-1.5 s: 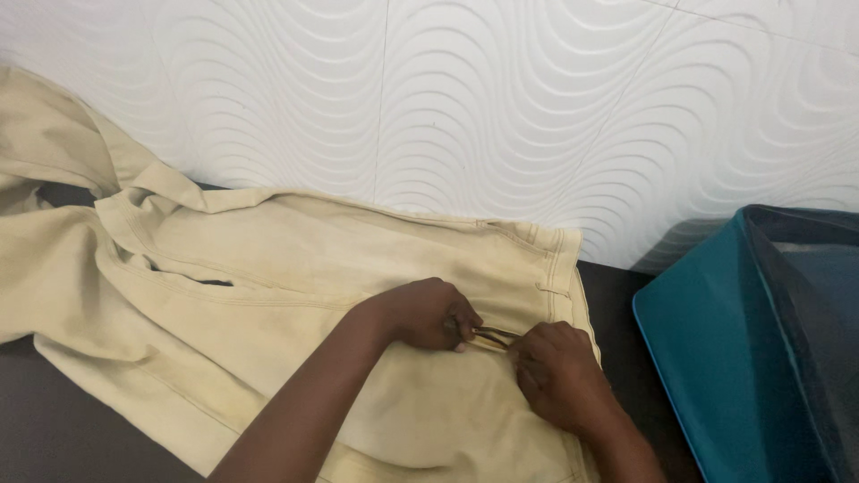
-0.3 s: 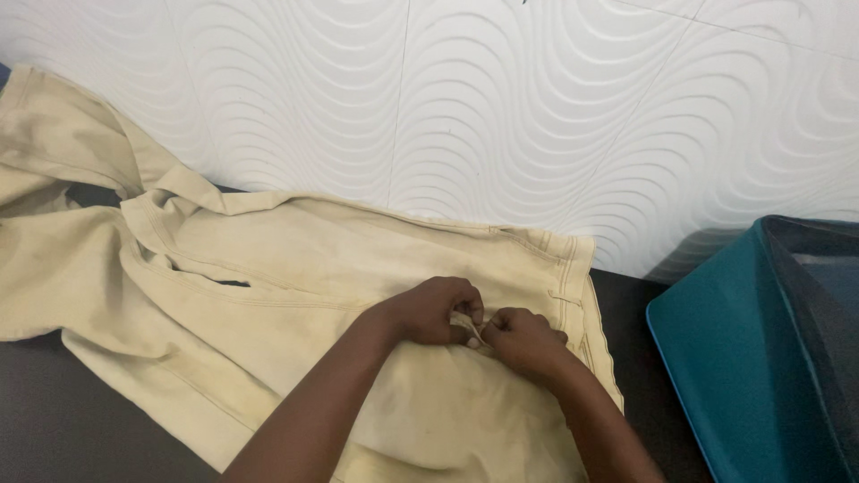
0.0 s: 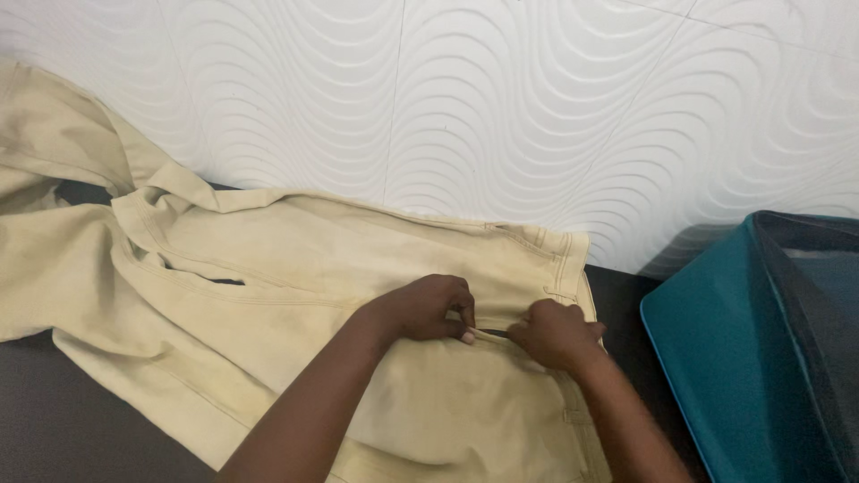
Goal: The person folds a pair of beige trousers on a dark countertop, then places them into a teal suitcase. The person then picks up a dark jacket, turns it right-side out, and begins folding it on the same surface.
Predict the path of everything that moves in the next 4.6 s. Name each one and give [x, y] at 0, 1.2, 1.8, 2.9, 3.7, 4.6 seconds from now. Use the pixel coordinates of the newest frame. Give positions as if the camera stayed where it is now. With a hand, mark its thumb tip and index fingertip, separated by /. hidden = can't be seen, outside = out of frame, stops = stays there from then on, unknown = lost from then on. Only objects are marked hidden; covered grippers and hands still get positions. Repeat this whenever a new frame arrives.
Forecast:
beige trousers: [295, 322] [312, 319] [312, 321] [318, 295] [285, 305] [283, 293]
left hand: [470, 344]/[465, 330] [529, 352]/[523, 333] [252, 266]/[238, 267] [164, 244]/[151, 256] outside outside
right hand: [512, 334]/[529, 338] [551, 316]/[568, 311] [510, 325]/[525, 307] [206, 325]/[215, 302] [212, 317]/[225, 298] [213, 314]/[226, 309]

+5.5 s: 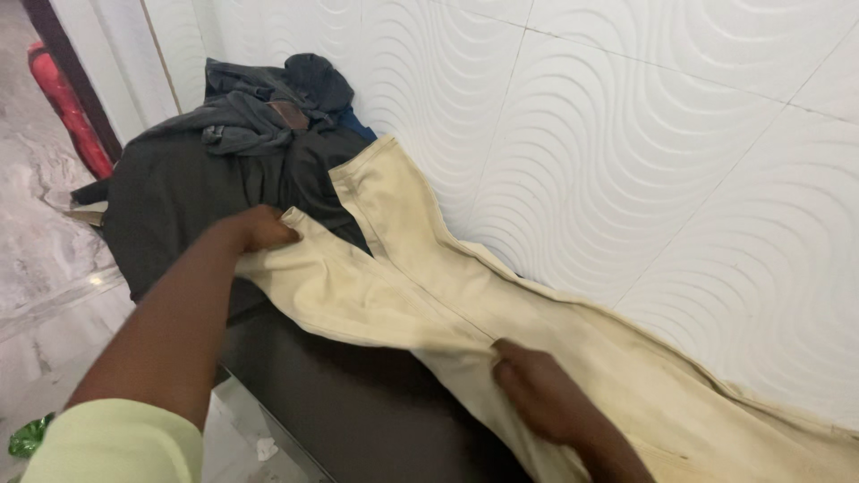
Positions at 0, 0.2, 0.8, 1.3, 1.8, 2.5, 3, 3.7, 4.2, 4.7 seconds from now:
beige trousers: [537, 349] [554, 349] [555, 343] [556, 340] [538, 355] [539, 383] [529, 371] [545, 376] [551, 373] [550, 381]
left hand: [298, 238]/[283, 227] [307, 180]/[310, 189] [376, 144]/[349, 138] [370, 181]/[370, 174] [360, 166]/[356, 160] [324, 210]/[308, 190] [313, 192]/[294, 160] [444, 243]/[421, 256] [449, 240]/[429, 252] [447, 239]/[427, 252]
right hand: [506, 373]/[499, 368] [552, 333]/[548, 349] [557, 318]/[563, 325] [555, 319]/[568, 329] [535, 340]/[552, 344] [534, 343]/[526, 356] [518, 335]/[534, 359] [511, 373]/[524, 363] [576, 440]/[558, 393] [595, 403]/[594, 400]

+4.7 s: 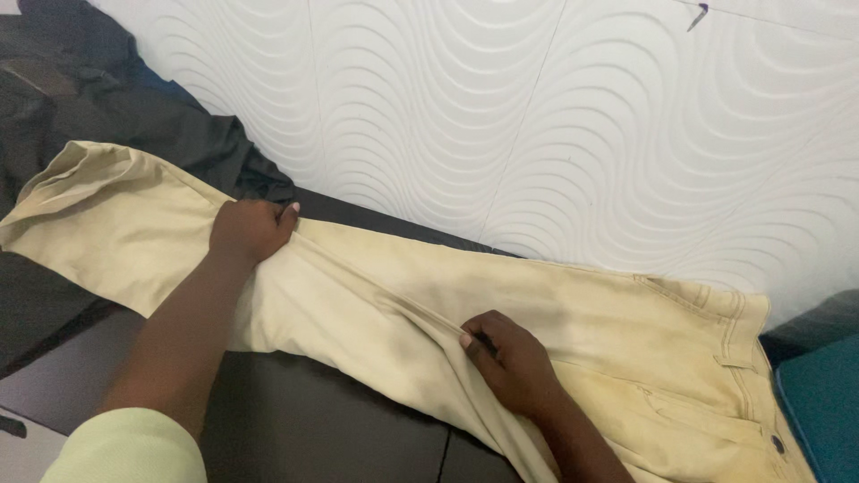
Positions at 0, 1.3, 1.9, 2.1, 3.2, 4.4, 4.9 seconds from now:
beige trousers: [429, 329] [432, 326] [435, 336] [429, 330] [427, 320] [440, 326] [454, 330]
left hand: [296, 209]/[280, 228] [299, 207]/[281, 225] [391, 287]/[377, 281] [388, 279]/[374, 277] [220, 212]/[222, 203] [285, 223]/[251, 194] [380, 258]/[355, 222]
right hand: [465, 339]/[467, 336] [466, 334]/[471, 338] [470, 333]/[472, 338] [473, 329]/[473, 337] [490, 271]/[502, 264] [525, 280]/[540, 285] [535, 281]/[552, 292]

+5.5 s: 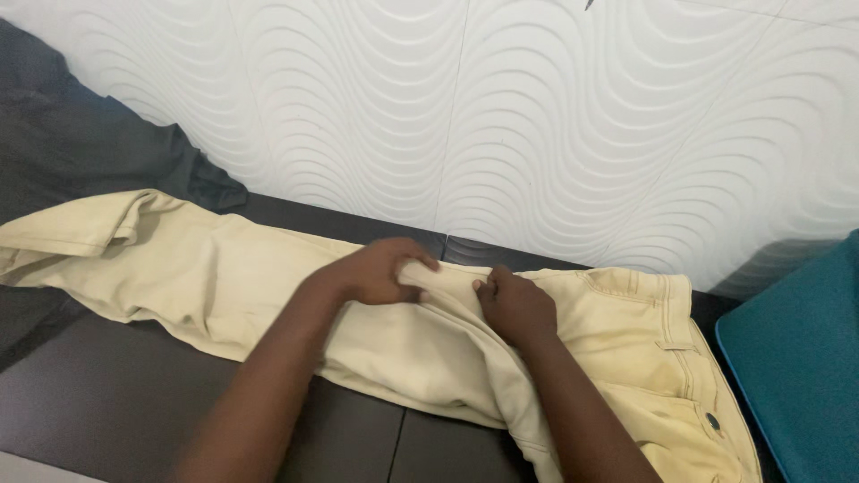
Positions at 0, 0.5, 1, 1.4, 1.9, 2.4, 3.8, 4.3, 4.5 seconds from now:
left hand: [424, 300]/[432, 270] [460, 294]/[449, 287] [457, 286]/[446, 276] [455, 278]/[438, 275] [451, 275]/[431, 272] [451, 276]/[430, 274] [354, 239]/[326, 220] [359, 247]/[331, 214] [348, 248]/[326, 212]
right hand: [478, 283]/[493, 289] [485, 297]/[499, 305] [523, 317]/[520, 328] [593, 370]/[589, 349] [593, 321]/[587, 286] [665, 337]/[642, 312] [617, 308]/[641, 288] [616, 313]/[643, 296] [617, 313]/[643, 297]

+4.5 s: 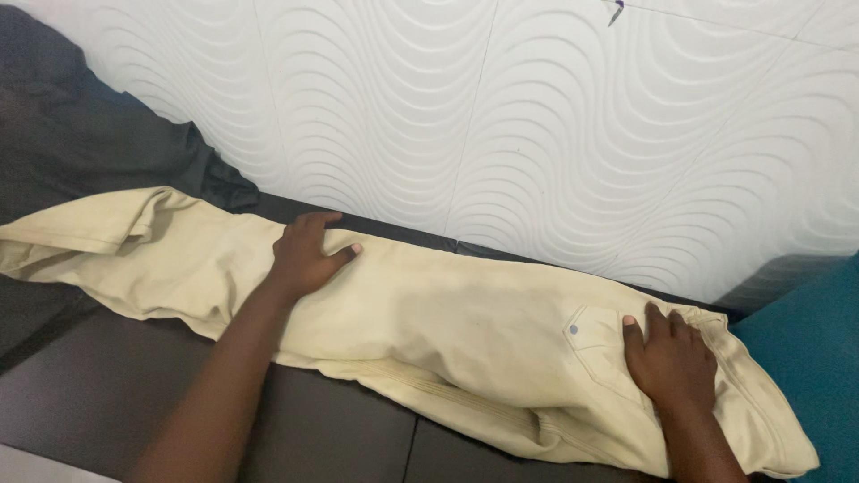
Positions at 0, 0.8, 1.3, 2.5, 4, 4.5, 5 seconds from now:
beige trousers: [423, 335] [420, 340] [411, 333] [389, 319] [347, 307] [390, 316] [413, 320]
left hand: [358, 250]/[336, 213] [355, 275]/[341, 253] [337, 258]/[320, 246] [222, 225]/[218, 226] outside [308, 161]/[289, 205] [296, 257]/[277, 226]
right hand: [627, 320]/[652, 304] [629, 320]/[656, 305] [423, 319]/[451, 280] [272, 289]/[301, 257] [240, 250]/[243, 241] [329, 233]/[289, 228] [346, 232]/[298, 218]

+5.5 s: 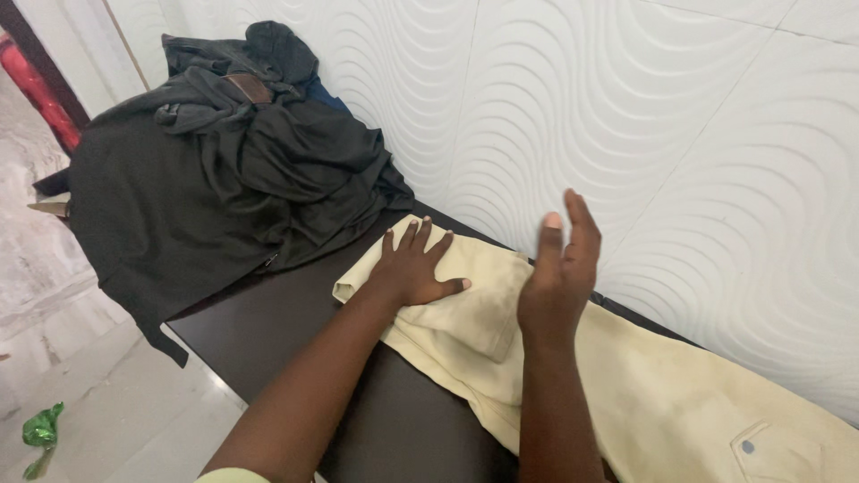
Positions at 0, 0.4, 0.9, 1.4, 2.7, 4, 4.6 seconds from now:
beige trousers: [584, 376] [604, 392] [610, 393] [613, 392] [699, 434] [723, 456] [721, 453]
left hand: [467, 288]/[446, 231] [466, 286]/[447, 234] [392, 247]/[360, 243] [394, 248]/[367, 239] [511, 255]/[562, 260] [534, 280]/[518, 269] [542, 283]/[500, 285]
right hand: [551, 229]/[567, 206] [448, 314]/[492, 287] [449, 313]/[491, 289] [462, 338]/[494, 305] [609, 301]/[592, 282] [584, 334]/[619, 306] [609, 327]/[624, 313]

